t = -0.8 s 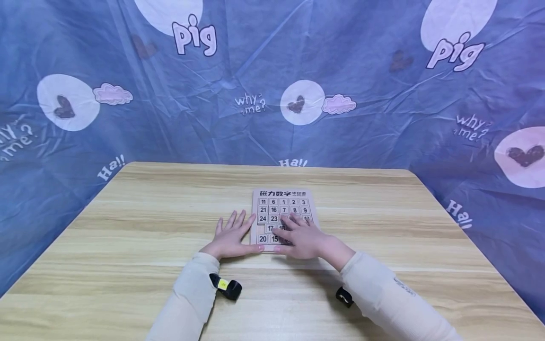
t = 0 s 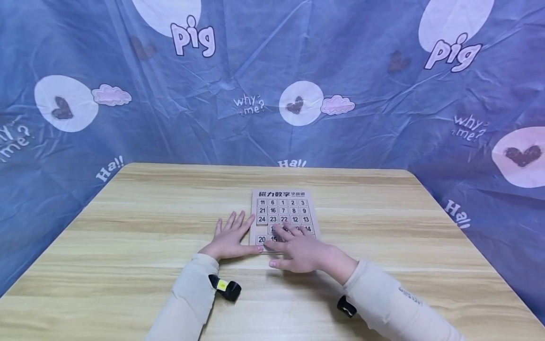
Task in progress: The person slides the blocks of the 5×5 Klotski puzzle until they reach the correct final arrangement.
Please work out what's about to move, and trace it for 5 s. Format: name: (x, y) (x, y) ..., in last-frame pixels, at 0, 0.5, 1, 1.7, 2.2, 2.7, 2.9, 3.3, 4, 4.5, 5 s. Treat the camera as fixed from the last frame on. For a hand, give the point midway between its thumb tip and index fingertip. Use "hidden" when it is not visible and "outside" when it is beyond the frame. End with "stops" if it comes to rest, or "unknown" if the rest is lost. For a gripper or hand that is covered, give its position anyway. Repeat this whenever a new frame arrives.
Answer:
number 20 tile: (261, 240) (262, 233) (262, 231) stops
number 15 tile: (273, 240) (273, 240) (273, 240) (273, 240) (265, 239) stops
number 10 tile: (285, 239) (285, 239) (285, 239) (285, 239) (278, 239) stops
number 5 tile: (297, 239) (297, 239) (297, 239) (297, 239) (289, 239) (285, 239) (285, 239) (285, 239) (285, 239) (285, 239) hidden
number 4 tile: hidden hidden hidden (309, 240) (301, 239) (297, 239) (297, 239) (297, 239) (297, 239) (297, 239) hidden

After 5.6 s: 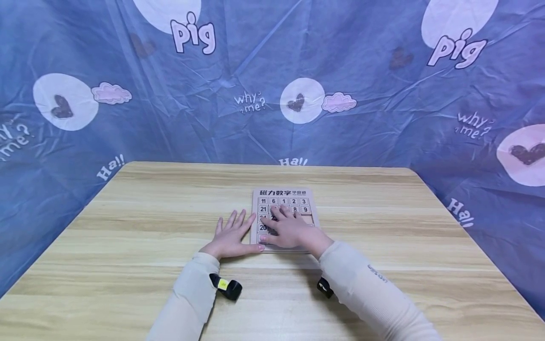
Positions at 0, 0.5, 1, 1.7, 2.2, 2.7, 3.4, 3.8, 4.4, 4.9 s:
number 14 tile: hidden hidden hidden hidden hidden hidden hidden (310, 238) (299, 239) (299, 238)
number 10 tile: (275, 238) (275, 238) (275, 238) (275, 238) (275, 238) (275, 238) (275, 238) (275, 238) (263, 239) (263, 238)
number 5 tile: (287, 238) (287, 238) (287, 238) (287, 238) (287, 238) (287, 238) (287, 238) (287, 238) (275, 239) (275, 238)
number 4 tile: (299, 238) (299, 238) (299, 238) (299, 238) (299, 238) (299, 238) (299, 238) (299, 238) (287, 239) (287, 238)

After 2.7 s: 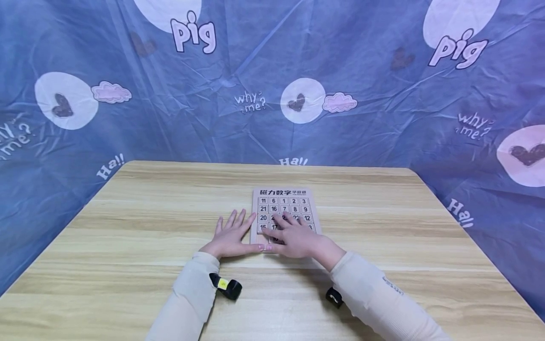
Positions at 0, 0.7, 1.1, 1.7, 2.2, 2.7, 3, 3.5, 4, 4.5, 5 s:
number 14 tile: hidden hidden (310, 238) (300, 239) stops
number 10 tile: (275, 238) (275, 238) (275, 238) (263, 239) stops
number 5 tile: (287, 238) (287, 238) (287, 238) (276, 239) stops
number 4 tile: (299, 238) (299, 238) (299, 238) (288, 239) stops
number 13 tile: (310, 227) (310, 227) (310, 227) (310, 227) (309, 228) (309, 228) (310, 234) (311, 239) hidden hidden hidden

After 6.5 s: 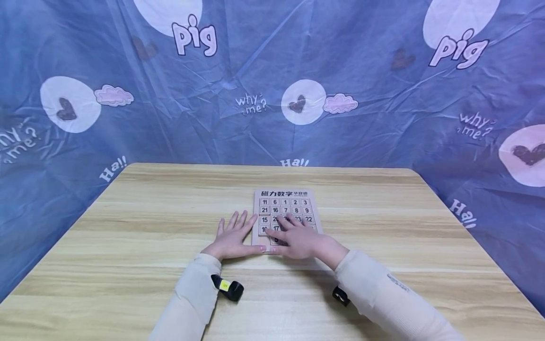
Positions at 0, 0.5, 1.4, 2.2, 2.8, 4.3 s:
number 13 tile: hidden hidden (312, 239) (300, 239) stops
right hand: (271, 243) (272, 241) (319, 252) (303, 249) (310, 226) (280, 229)

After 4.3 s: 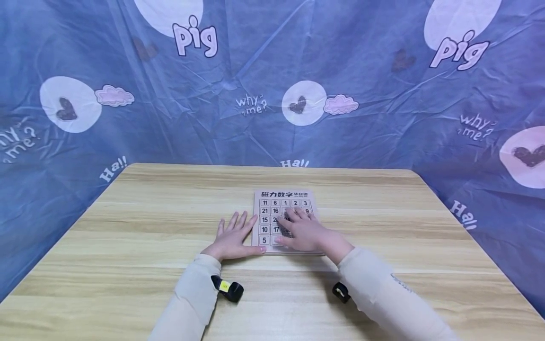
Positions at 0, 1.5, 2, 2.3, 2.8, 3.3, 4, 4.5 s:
number 14 tile: (290, 241) (290, 241) (290, 241) (290, 241) (290, 241) (290, 241) (284, 241) (276, 240)
number 4 tile: (278, 241) (278, 241) (278, 241) (278, 241) (278, 241) (278, 241) (272, 241) (264, 240)
number 13 tile: (300, 240) (300, 240) (300, 240) (300, 240) (300, 240) (300, 240) (297, 240) (288, 240)

